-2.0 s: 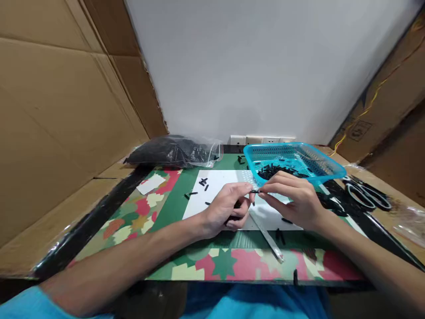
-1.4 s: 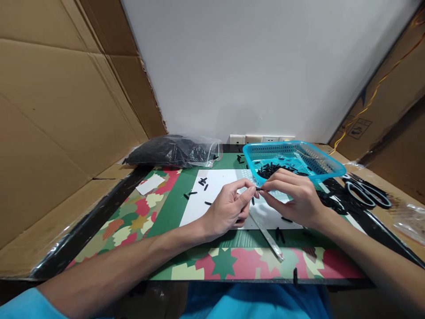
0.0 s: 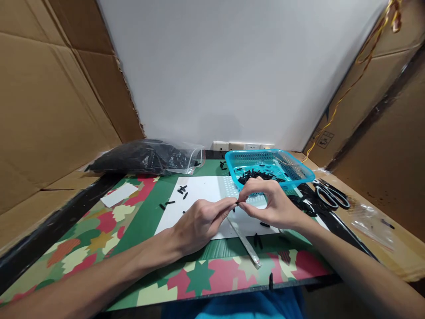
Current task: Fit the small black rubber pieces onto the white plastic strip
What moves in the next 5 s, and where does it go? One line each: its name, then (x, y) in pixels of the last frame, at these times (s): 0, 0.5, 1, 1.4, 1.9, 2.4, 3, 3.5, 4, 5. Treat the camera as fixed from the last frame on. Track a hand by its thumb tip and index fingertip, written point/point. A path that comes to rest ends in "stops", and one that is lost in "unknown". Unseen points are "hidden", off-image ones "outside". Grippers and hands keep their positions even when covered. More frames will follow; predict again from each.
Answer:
left hand: (232, 208)/(242, 206) (226, 207)/(237, 208) (234, 199)/(232, 213) (235, 197)/(231, 213) (235, 199)/(231, 215) (236, 206)/(232, 219) (238, 203)/(236, 218) (242, 207)/(239, 221) (239, 203)/(238, 217) (239, 203)/(241, 213)
right hand: (240, 202)/(241, 207) (237, 200)/(237, 205) (238, 205)/(239, 205) (240, 202)/(236, 202) (244, 205)/(236, 203) (249, 216)/(241, 215) (247, 217)/(243, 214) (249, 218)/(243, 213) (252, 209)/(243, 212) (254, 211)/(244, 209)

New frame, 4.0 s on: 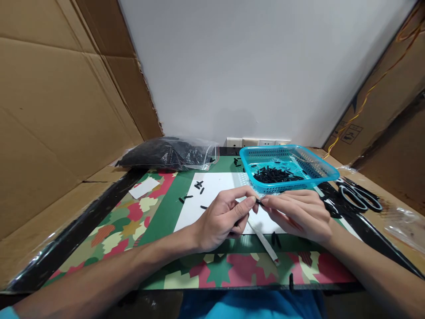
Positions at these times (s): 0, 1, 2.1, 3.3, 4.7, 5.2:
left hand: (258, 199)/(256, 212) (257, 198)/(258, 209) (251, 185)/(256, 201) (249, 187)/(246, 205) (252, 190)/(242, 212) (255, 194)/(250, 205)
right hand: (271, 205)/(262, 207) (273, 207)/(263, 204) (252, 215)/(243, 217) (257, 198)/(255, 194) (260, 197)/(258, 199) (260, 198)/(259, 202)

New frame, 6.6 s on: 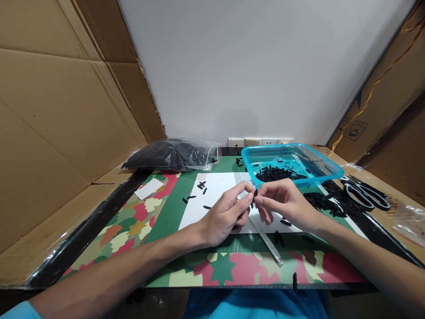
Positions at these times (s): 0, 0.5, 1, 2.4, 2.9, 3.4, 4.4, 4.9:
small black rubber piece: (256, 192) (255, 193) (254, 192) (256, 201) (229, 185) (224, 188) (214, 195) (214, 195)
left hand: (255, 193)/(252, 202) (258, 194)/(250, 202) (255, 190)/(252, 199) (259, 206)/(252, 216) (228, 193)/(221, 193) (237, 173)/(234, 198) (252, 183)/(255, 203) (256, 184)/(257, 206)
right hand: (254, 204)/(260, 212) (256, 202)/(260, 210) (256, 195)/(258, 203) (258, 207)/(262, 215) (263, 188)/(268, 205) (251, 207)/(249, 209) (246, 217)/(245, 224) (247, 216)/(250, 221)

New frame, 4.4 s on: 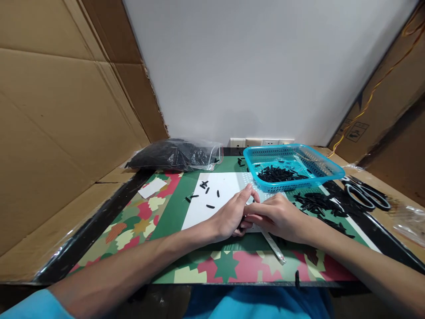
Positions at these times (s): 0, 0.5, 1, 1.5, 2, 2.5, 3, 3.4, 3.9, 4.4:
small black rubber piece: hidden hidden hidden (253, 204) (256, 194) (255, 191) stops
left hand: (255, 183)/(257, 202) (259, 183)/(259, 205) (249, 181)/(263, 204) (254, 183)/(254, 205) (256, 186)/(250, 203) (254, 183)/(248, 201) (254, 183)/(248, 200) stops
right hand: (249, 215)/(247, 222) (249, 215)/(252, 220) (246, 223)/(248, 225) (254, 203)/(256, 208) (259, 198)/(260, 198) (261, 196)/(260, 193) stops

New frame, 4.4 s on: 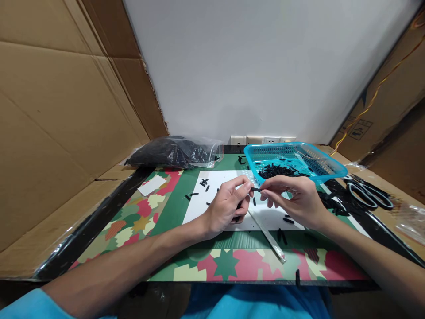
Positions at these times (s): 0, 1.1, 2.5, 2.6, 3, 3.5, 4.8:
small black rubber piece: (256, 189) (257, 188) hidden hidden hidden (269, 204) (269, 204)
small black rubber piece: hidden hidden hidden hidden (252, 197) (253, 189) (254, 190)
left hand: (253, 181)/(251, 196) (253, 183)/(250, 200) (251, 182)/(251, 190) (254, 183)/(251, 191) (259, 186)/(251, 202) (254, 180)/(246, 201) (255, 181)/(245, 204)
right hand: (262, 193)/(262, 194) (265, 191)/(262, 195) (246, 224)/(241, 224) (247, 224)/(243, 224) (259, 197)/(256, 201) (260, 189)/(260, 192) (263, 193)/(259, 195)

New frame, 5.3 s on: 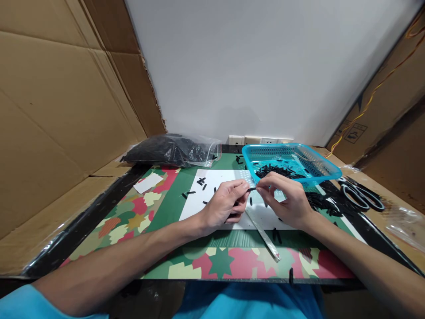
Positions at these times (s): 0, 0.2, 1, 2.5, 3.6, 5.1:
small black rubber piece: (252, 189) (251, 189) (253, 188) (254, 194) (253, 197) (233, 163)
left hand: (255, 182)/(245, 198) (255, 181)/(246, 198) (255, 186)/(248, 201) (252, 196)/(249, 207) (250, 198)/(251, 207) (231, 160)/(227, 178)
right hand: (261, 188)/(258, 193) (260, 191)/(256, 192) (259, 189)/(254, 192) (261, 196)/(259, 201) (255, 199)/(256, 202) (269, 186)/(272, 190)

